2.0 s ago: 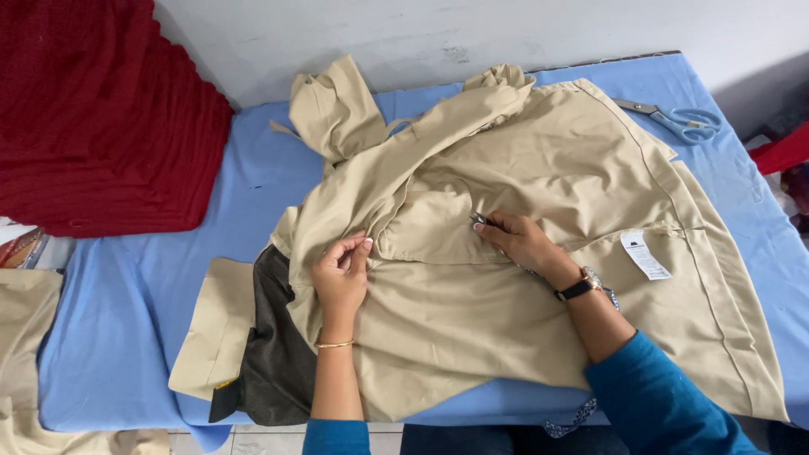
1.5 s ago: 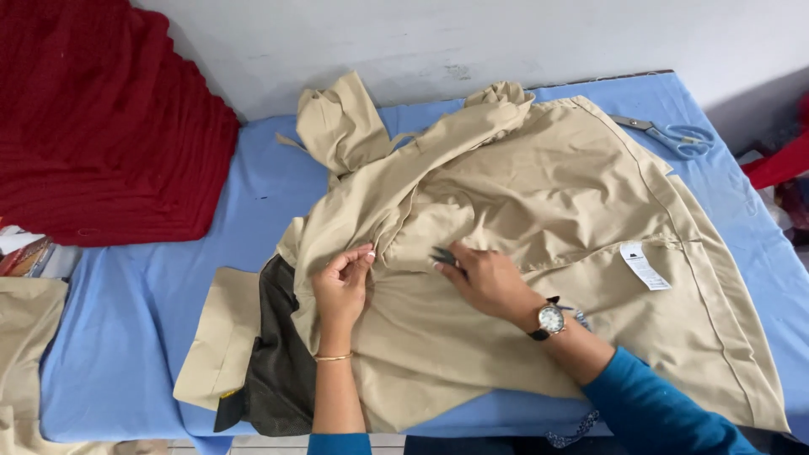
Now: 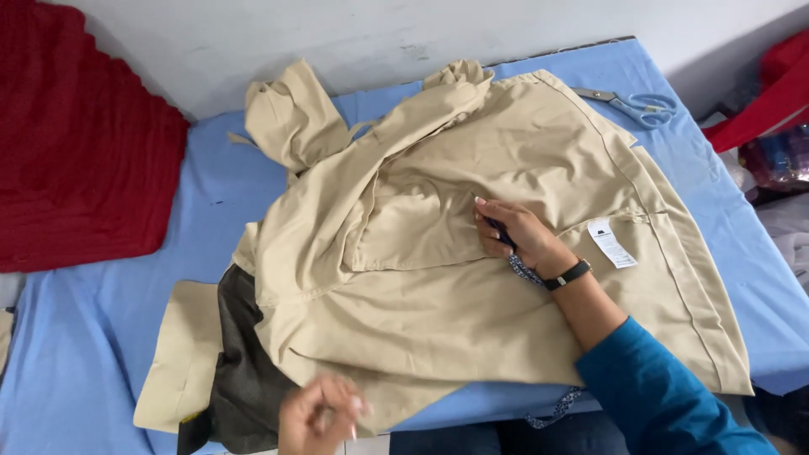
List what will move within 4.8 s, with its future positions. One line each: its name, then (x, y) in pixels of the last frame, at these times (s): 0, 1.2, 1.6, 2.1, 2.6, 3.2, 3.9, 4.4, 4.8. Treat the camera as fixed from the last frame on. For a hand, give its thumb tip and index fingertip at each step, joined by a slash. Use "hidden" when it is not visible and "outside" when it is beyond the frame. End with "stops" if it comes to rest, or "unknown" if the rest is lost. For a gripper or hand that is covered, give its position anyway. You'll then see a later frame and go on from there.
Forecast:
dark thread snips with blue lanyard: (498, 229) (492, 231) (492, 232) (492, 232) (491, 230) (492, 232) (429, 259) (425, 263) (424, 264)
left hand: (356, 408)/(354, 418) (405, 259)/(402, 263) (405, 262)/(403, 263) (379, 253)/(383, 253) (398, 264)/(397, 265) (394, 260)/(393, 258) (390, 257)/(391, 258) (397, 259)/(392, 259) (399, 260)/(394, 261)
right hand: (479, 201)/(484, 224) (473, 202)/(471, 217) (472, 202)/(471, 217) (472, 204)/(471, 218) (472, 203)/(470, 218) (473, 204)/(470, 219) (427, 268)/(435, 248) (424, 275)/(428, 257) (425, 275)/(427, 258)

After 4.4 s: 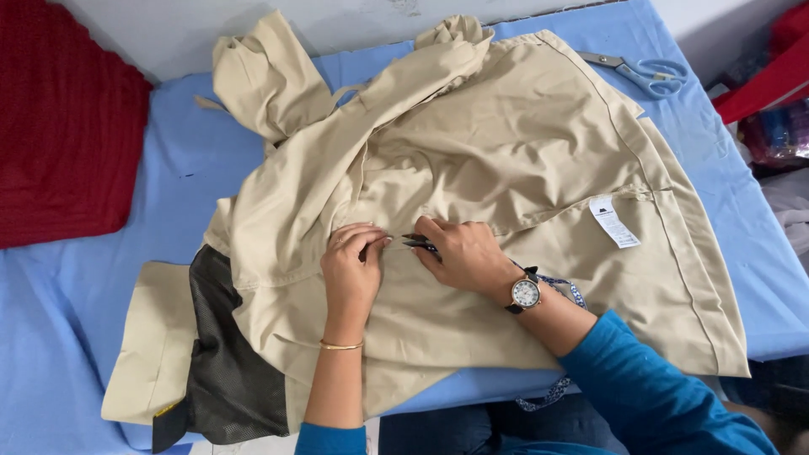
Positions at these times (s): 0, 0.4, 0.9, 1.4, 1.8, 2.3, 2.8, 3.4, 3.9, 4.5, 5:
dark thread snips with blue lanyard: (420, 241) (419, 242) (419, 241) (419, 242) (420, 242) (419, 242) (419, 241) (436, 228) (420, 245) (413, 248) (471, 271)
left hand: (390, 237)/(385, 237) (392, 237)/(387, 239) (393, 237)/(387, 240) (392, 238)/(388, 242) (393, 239)/(389, 241) (394, 240)/(388, 241) (400, 243)/(394, 240) (394, 239)/(397, 240) (396, 238)/(392, 242) (399, 241)/(392, 244) (327, 229)/(344, 240)
right hand: (419, 253)/(423, 235) (420, 253)/(422, 236) (418, 252)/(420, 234) (418, 252)/(420, 234) (417, 254)/(419, 235) (416, 252)/(420, 235) (414, 249)/(421, 233) (430, 238)/(438, 220) (414, 253)/(427, 243) (410, 254)/(423, 243) (468, 282)/(467, 278)

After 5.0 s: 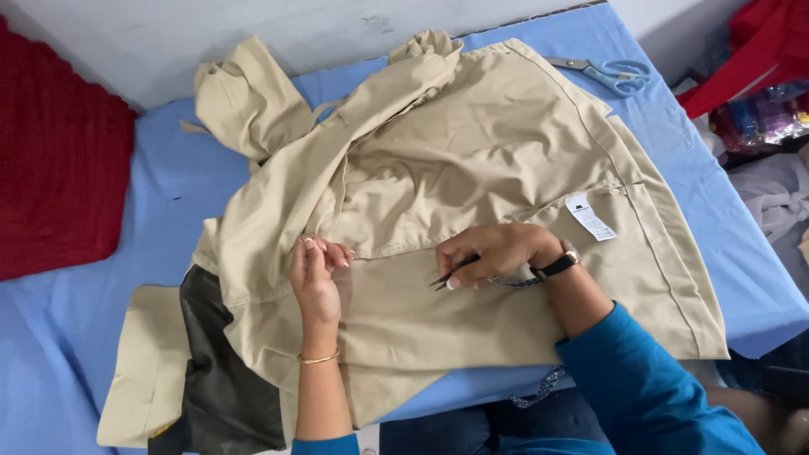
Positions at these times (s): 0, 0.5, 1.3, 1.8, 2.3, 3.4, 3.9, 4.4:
beige long-sleeved shirt: (436, 227) (436, 227) (446, 224) (439, 231) (439, 244) (432, 261) (428, 254) (420, 260)
dark thread snips with blue lanyard: (453, 273) (459, 228) (684, 141) (643, 158) (802, 178) (591, 255) (589, 255) (570, 262)
left hand: (309, 241)/(327, 251) (323, 445)/outside (250, 310)/(246, 312) (203, 210)/(209, 213) unknown
right hand: (450, 284)/(449, 280) (448, 226)/(448, 236) (647, 146)/(637, 155) (616, 169)/(636, 183) (751, 181)/(761, 190) (561, 265)/(564, 235) (562, 263)/(564, 239) (542, 274)/(543, 239)

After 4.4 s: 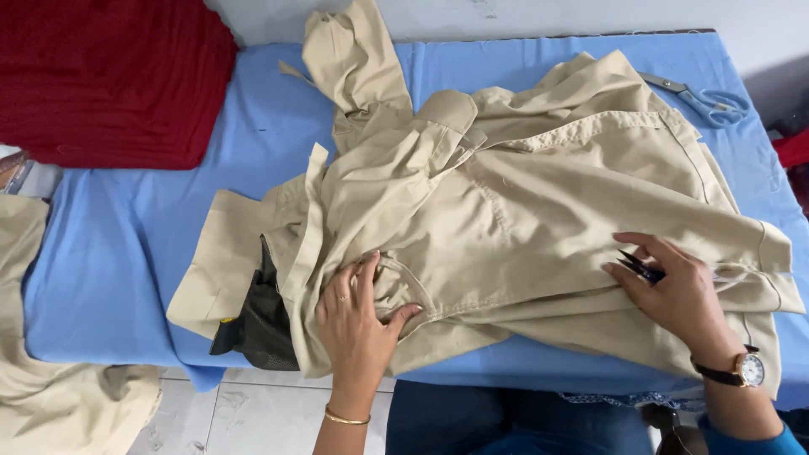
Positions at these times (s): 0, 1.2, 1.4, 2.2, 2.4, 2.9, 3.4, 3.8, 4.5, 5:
beige long-sleeved shirt: (496, 230) (502, 217) (502, 217) (502, 217) (502, 217) (502, 217) (502, 217) (502, 217) (522, 211) (499, 222)
dark thread snips with blue lanyard: (640, 267) (464, 220) (454, 239) (400, 273) (401, 271) (399, 273) (407, 262) (457, 230) (472, 220) (451, 262)
left hand: (422, 304)/(374, 254) (384, 263)/(384, 263) (378, 266)/(381, 268) (379, 271)/(383, 272) (381, 272)/(385, 273) (386, 274)/(388, 275) (377, 291)/(385, 289) (385, 436)/(381, 431) (329, 184)/(333, 193) (419, 299)/(403, 316)
right hand: (607, 273)/(615, 240) (438, 236)/(438, 233) (427, 250)/(430, 250) (405, 280)/(417, 273) (405, 280)/(417, 270) (407, 280)/(419, 275) (412, 271)/(422, 267) (448, 213)/(440, 226) (459, 205)/(452, 214) (435, 296)/(425, 281)

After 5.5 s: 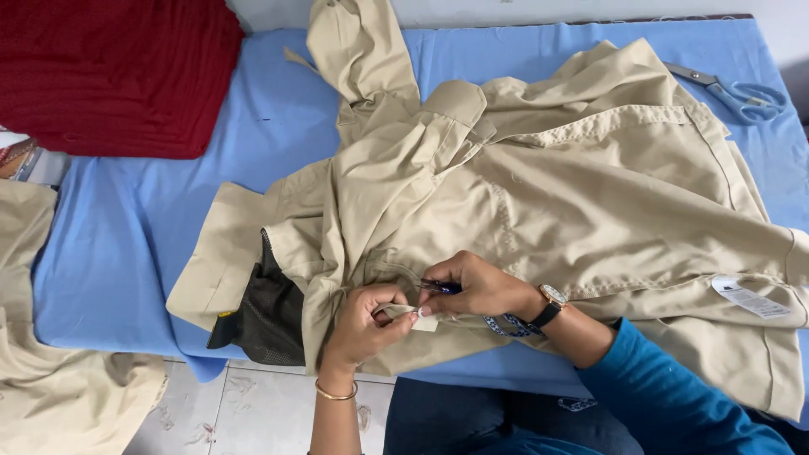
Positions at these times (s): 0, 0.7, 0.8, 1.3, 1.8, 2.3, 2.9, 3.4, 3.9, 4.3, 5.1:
dark thread snips with blue lanyard: (441, 287) (484, 368) (477, 313) (462, 271) (463, 276) (453, 257) (452, 260) (461, 245) (493, 297) (431, 322) (434, 320)
left hand: (415, 314)/(400, 325) (410, 316)/(397, 325) (413, 317)/(398, 321) (424, 305)/(399, 309) (419, 305)/(413, 301) (342, 302)/(310, 298) (291, 290)/(282, 286) (280, 305)/(278, 300) (213, 373)/(236, 378) (318, 287)/(291, 265) (306, 432)/(315, 428)
right hand: (420, 312)/(424, 309) (488, 410)/(495, 392) (465, 359)/(471, 344) (432, 307)/(425, 284) (432, 292)/(430, 299) (427, 285)/(463, 280) (427, 284)/(463, 278) (434, 264)/(445, 263) (477, 337)/(474, 329) (414, 349)/(409, 338) (420, 349)/(416, 336)

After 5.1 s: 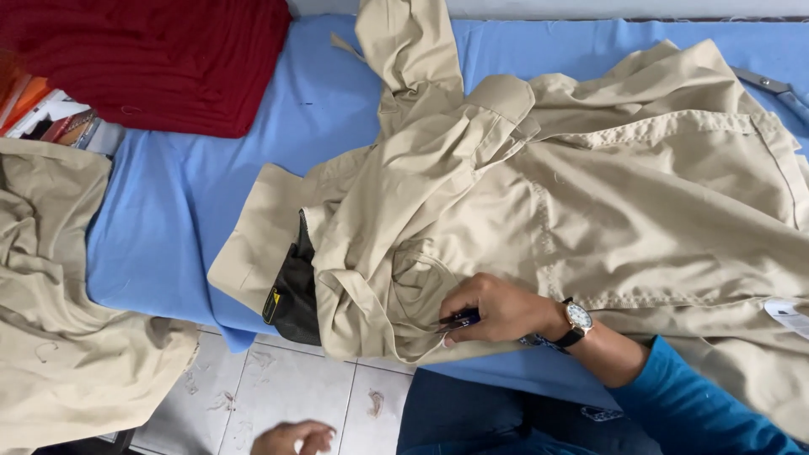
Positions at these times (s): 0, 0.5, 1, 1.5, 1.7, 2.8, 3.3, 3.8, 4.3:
dark thread snips with blue lanyard: (460, 318) (476, 315) (488, 234) (488, 235) (486, 254) (460, 446) (453, 391) (488, 388) (529, 415)
left hand: (324, 414)/(332, 411) (391, 389)/(381, 355) (189, 335)/(204, 331) (220, 342)/(153, 341) (395, 312)/(388, 291) (519, 350)/(519, 340) (475, 319)/(476, 329) (406, 397)/(395, 409) (432, 381)/(414, 371)
right hand: (444, 346)/(441, 332) (454, 351)/(440, 345) (475, 245)/(463, 247) (465, 242)/(460, 253) (459, 282)/(455, 265) outside/(468, 448) (445, 397)/(439, 387) (488, 394)/(479, 365) (520, 420)/(517, 407)

